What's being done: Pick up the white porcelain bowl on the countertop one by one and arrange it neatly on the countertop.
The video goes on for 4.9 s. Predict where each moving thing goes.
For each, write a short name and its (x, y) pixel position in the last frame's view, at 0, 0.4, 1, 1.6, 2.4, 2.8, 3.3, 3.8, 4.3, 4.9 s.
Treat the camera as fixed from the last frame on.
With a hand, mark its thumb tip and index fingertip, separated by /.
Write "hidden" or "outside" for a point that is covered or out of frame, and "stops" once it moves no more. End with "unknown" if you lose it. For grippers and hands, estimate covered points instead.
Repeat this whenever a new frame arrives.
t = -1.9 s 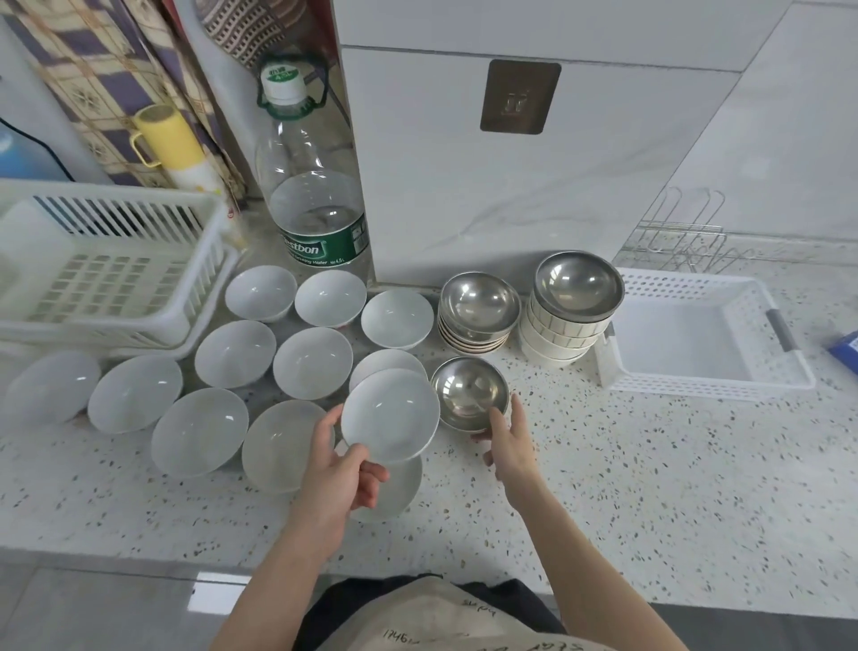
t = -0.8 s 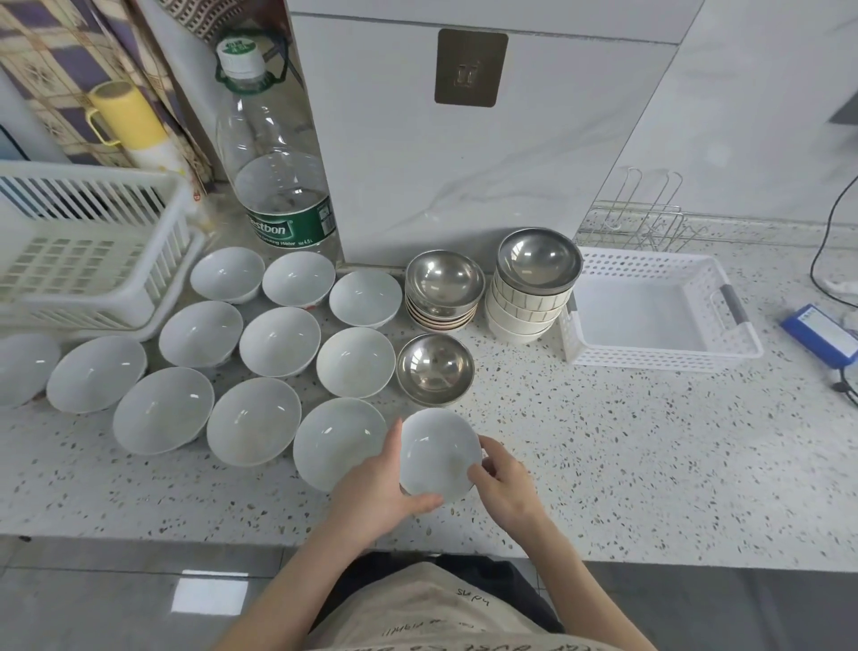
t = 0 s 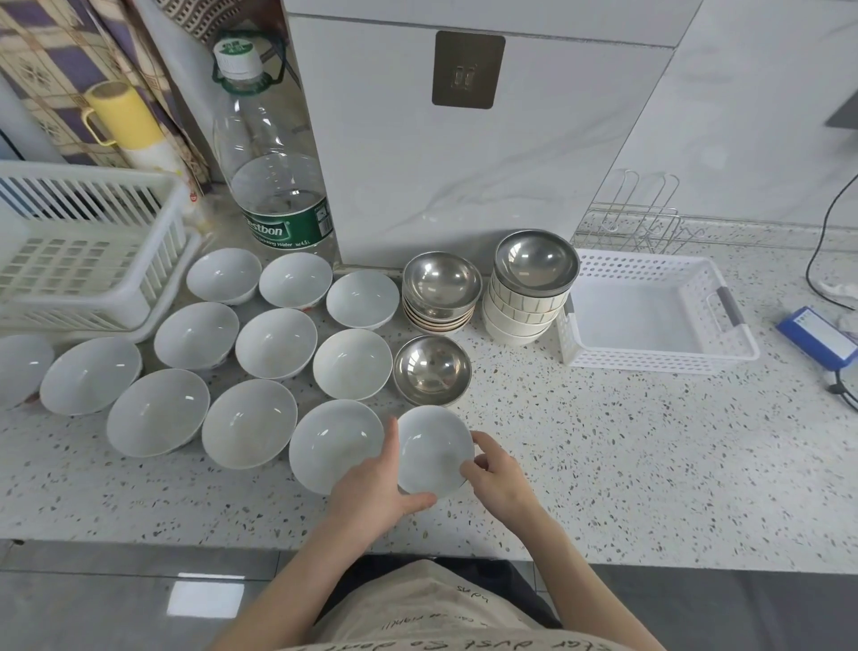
stainless steel bowl: (441, 283) (441, 283) (442, 280) (390, 259) (336, 316) (321, 337) (378, 362) (423, 368) (450, 356) (510, 368)
white porcelain bowl: hidden hidden hidden (444, 286) (440, 286) (432, 293) (524, 409) (520, 438) (518, 446) (521, 454)
left hand: (435, 493)/(390, 410) (418, 403)/(381, 365) (426, 293)/(398, 279) (374, 287)/(378, 279) (324, 343)/(327, 341) (310, 364)/(314, 360) (366, 395)/(352, 374) (409, 398)/(390, 376) (433, 385)/(419, 363) (483, 385)/(478, 354)
right hand: (464, 463)/(458, 436) (487, 400)/(487, 399) (493, 340)/(486, 336) (480, 309)/(477, 306) (467, 309)/(468, 280) (462, 330)/(467, 284) (548, 445)/(563, 400) (553, 461)/(552, 417) (551, 474)/(547, 429) (568, 386)/(556, 392)

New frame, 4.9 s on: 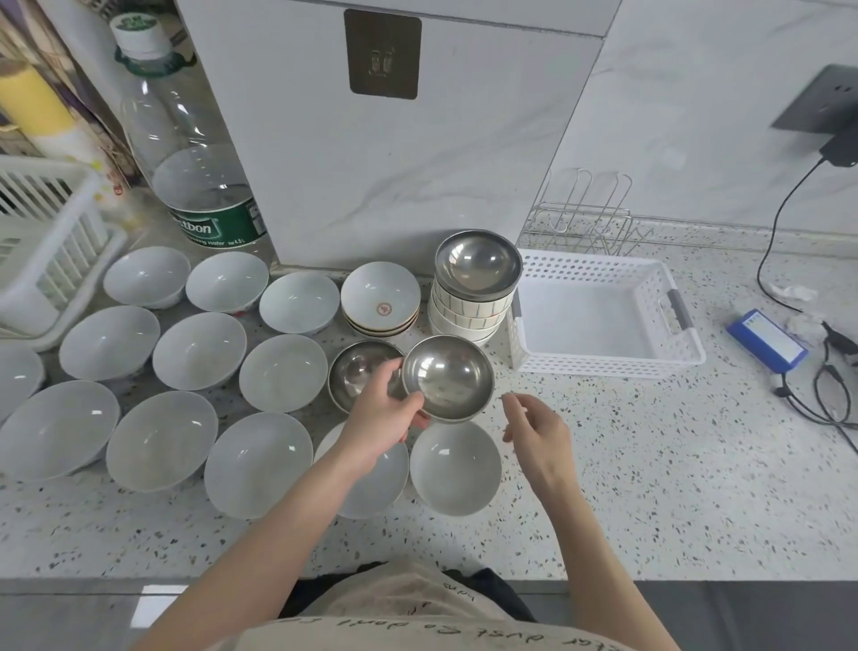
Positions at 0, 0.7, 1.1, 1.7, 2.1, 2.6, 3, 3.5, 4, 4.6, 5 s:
left hand: (419, 395)/(415, 361) (430, 386)/(424, 358) (433, 385)/(422, 363) (431, 398)/(418, 349) (429, 398)/(423, 349) (418, 456)/(411, 397) (418, 447)/(408, 395) (365, 363)/(357, 346) (359, 311)/(341, 298) (348, 310)/(361, 287) (345, 303)/(359, 278)
right hand: (506, 395)/(496, 402) (493, 384)/(488, 382) (493, 389)/(489, 385) (496, 392)/(493, 390) (495, 385)/(491, 385) (504, 458)/(491, 470) (502, 451)/(496, 473) (501, 392)/(489, 405) (453, 380)/(446, 401) (437, 387)/(428, 405) (418, 362)/(417, 351)

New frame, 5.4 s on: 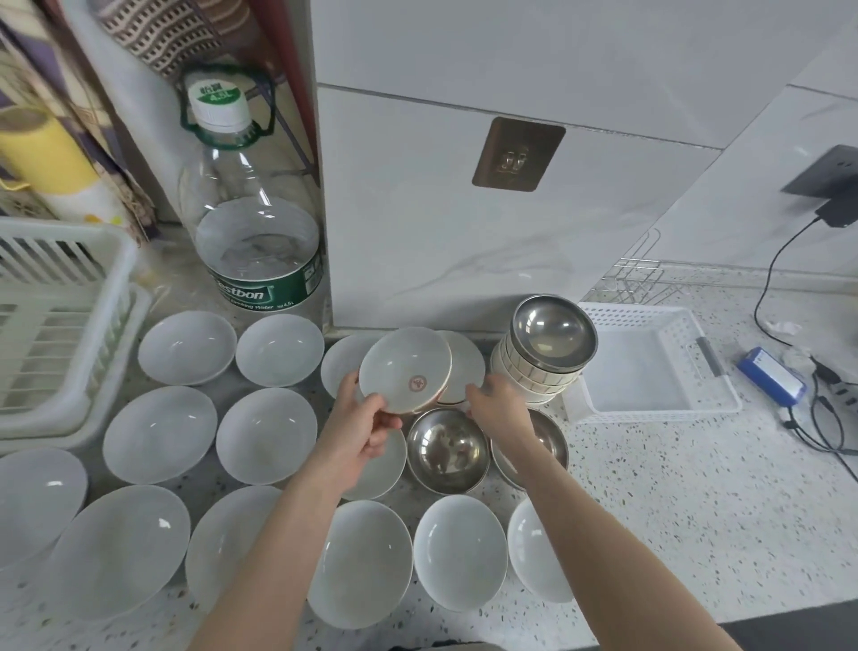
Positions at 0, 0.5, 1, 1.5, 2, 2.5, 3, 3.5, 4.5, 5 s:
white bowl with red emblem: (405, 369) (368, 386) (357, 424) (434, 448) (525, 466) (530, 491) (539, 495) (544, 491) (645, 552) (650, 557)
white bowl with red emblem: (460, 365) (445, 366) (460, 381) (540, 436) (661, 459) (613, 457) (601, 455) (597, 455) stops
left hand: (381, 404)/(384, 373) (352, 426)/(353, 393) (334, 467)/(334, 424) (411, 488)/(403, 438) (523, 514)/(502, 468) (534, 539)/(509, 498) (545, 543)/(517, 501) (551, 540)/(527, 498) (636, 574)/(623, 522) (702, 618)/(665, 527)
right hand: (471, 388)/(474, 389) (472, 395)/(474, 364) (490, 414)/(500, 364) (564, 476)/(577, 428) (688, 497)/(694, 452) (647, 488)/(641, 441) (638, 482)/(628, 437) (629, 476)/(626, 439) (688, 554)/(671, 551) (683, 559)/(656, 551)

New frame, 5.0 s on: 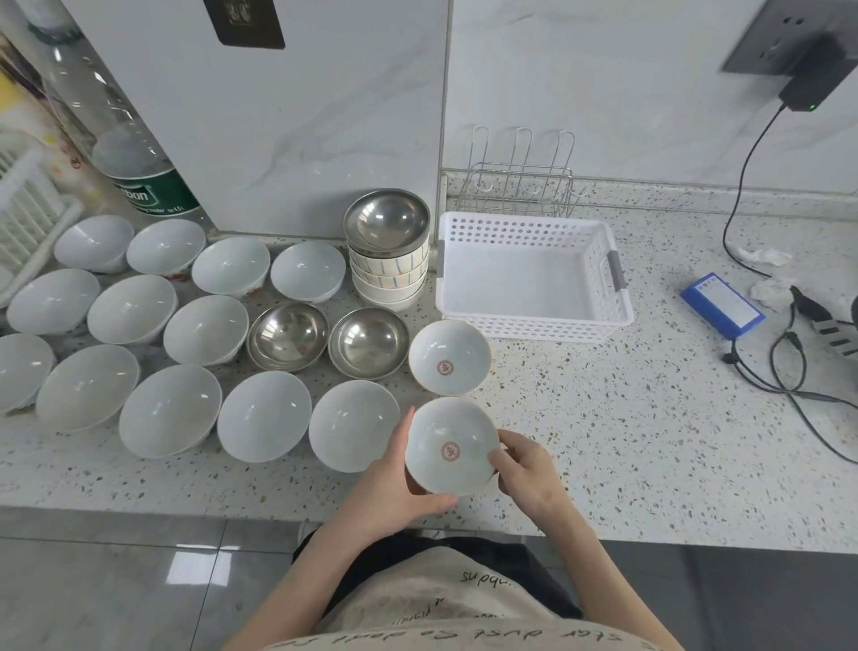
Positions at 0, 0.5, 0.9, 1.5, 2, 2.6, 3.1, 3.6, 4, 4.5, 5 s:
stainless steel bowl: (386, 221) (386, 221) (386, 221) (386, 221) (386, 221) (387, 223) (367, 214) (245, 249) (215, 279) (282, 317) (402, 346)
cream patterned bowl: hidden hidden hidden hidden hidden hidden hidden (389, 243) (390, 232) (485, 323) (592, 391)
left hand: (465, 496)/(438, 402) (456, 493)/(431, 402) (451, 490)/(423, 402) (449, 490)/(410, 400) (384, 393)/(387, 371) (369, 223)/(352, 210) (345, 221)/(341, 190) (228, 274)/(231, 256) (196, 305)/(202, 284) (257, 337)/(269, 309) (377, 374)/(378, 349)
right hand: (493, 454)/(471, 446) (487, 455)/(466, 445) (487, 455)/(468, 441) (482, 453)/(466, 441) (519, 377)/(514, 375) (459, 309)/(455, 299) (443, 293)/(436, 293) (395, 249)/(417, 248) (411, 261)/(407, 254) (482, 376)/(486, 349) (605, 433)/(613, 401)

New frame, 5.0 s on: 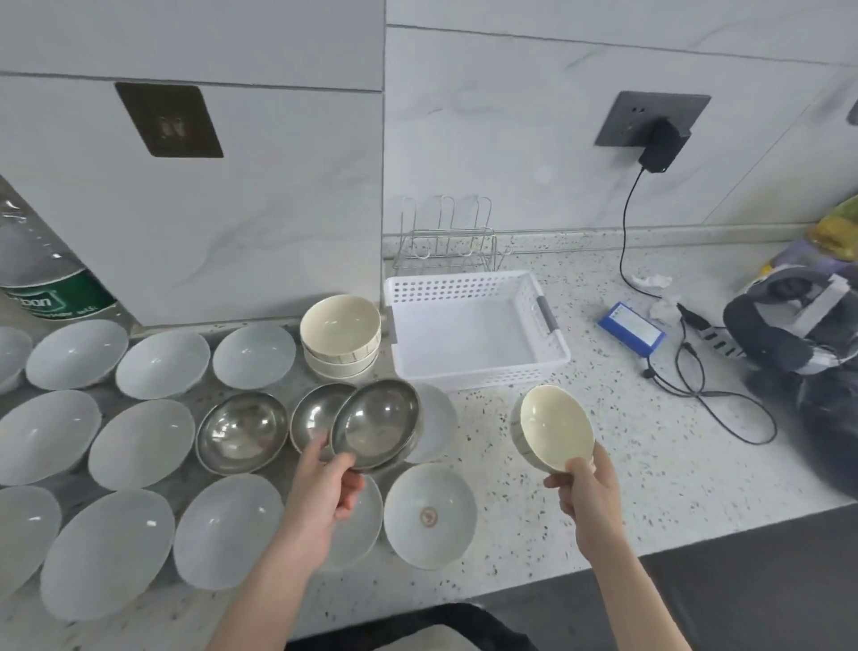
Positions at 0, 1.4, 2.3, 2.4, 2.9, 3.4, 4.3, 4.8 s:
stainless steel bowl: (375, 424) (497, 484) (522, 495) stops
cream patterned bowl: (552, 430) (499, 409) stops
cream patterned bowl: (341, 329) (341, 329) (341, 329) (341, 329) (341, 329) (341, 329) (345, 330) (288, 342)
left hand: (354, 457)/(349, 430) (465, 503)/(460, 466) (531, 537)/(485, 456) (524, 538)/(476, 460) (513, 517)/(473, 455) (361, 402)/(352, 394) (318, 343)/(327, 322) (260, 381)/(260, 334)
right hand: (572, 467)/(572, 435) (552, 444)/(531, 451) (555, 488)/(545, 477) (554, 491)/(541, 479) (559, 467)/(551, 461) (504, 391)/(492, 388) (423, 399)/(411, 398) (381, 369)/(387, 354)

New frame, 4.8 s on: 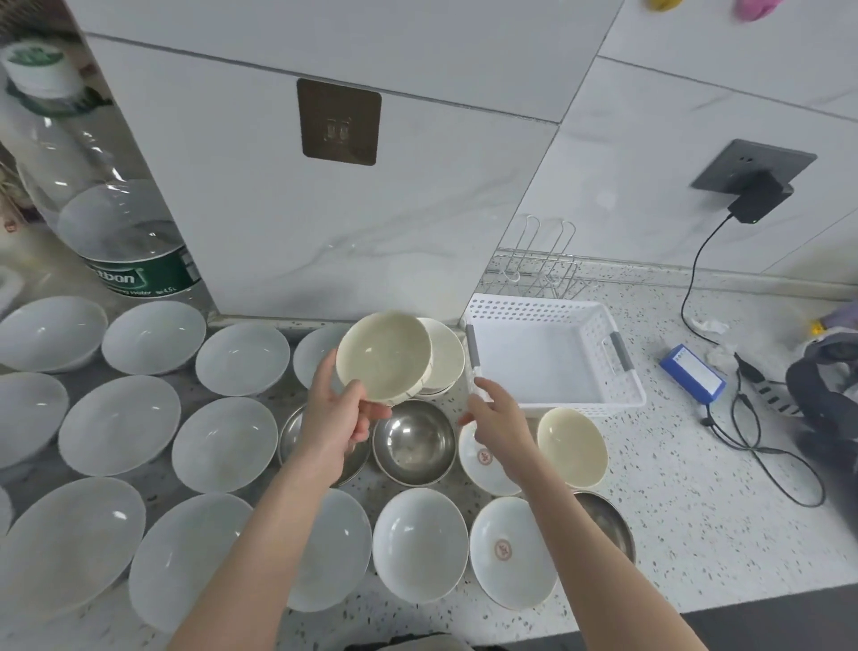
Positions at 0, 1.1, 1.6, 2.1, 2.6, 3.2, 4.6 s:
cream patterned bowl: (385, 357) (354, 425) (524, 455) (583, 496) (593, 493) (693, 527) (666, 533)
ivory ceramic bowl: (441, 354) (544, 379) (681, 440) (646, 446) (634, 445) (667, 451) (667, 451)
left hand: (356, 396)/(359, 346) (335, 467)/(335, 417) (502, 496)/(499, 442) (576, 540)/(562, 491) (585, 534)/(568, 484) (668, 551)/(655, 489) (676, 575)/(622, 482)
right hand: (470, 394)/(470, 376) (550, 425)/(569, 395) (692, 480)/(715, 446) (674, 479)/(676, 436) (662, 473)/(664, 434) (721, 536)/(721, 503) (698, 548)/(681, 505)

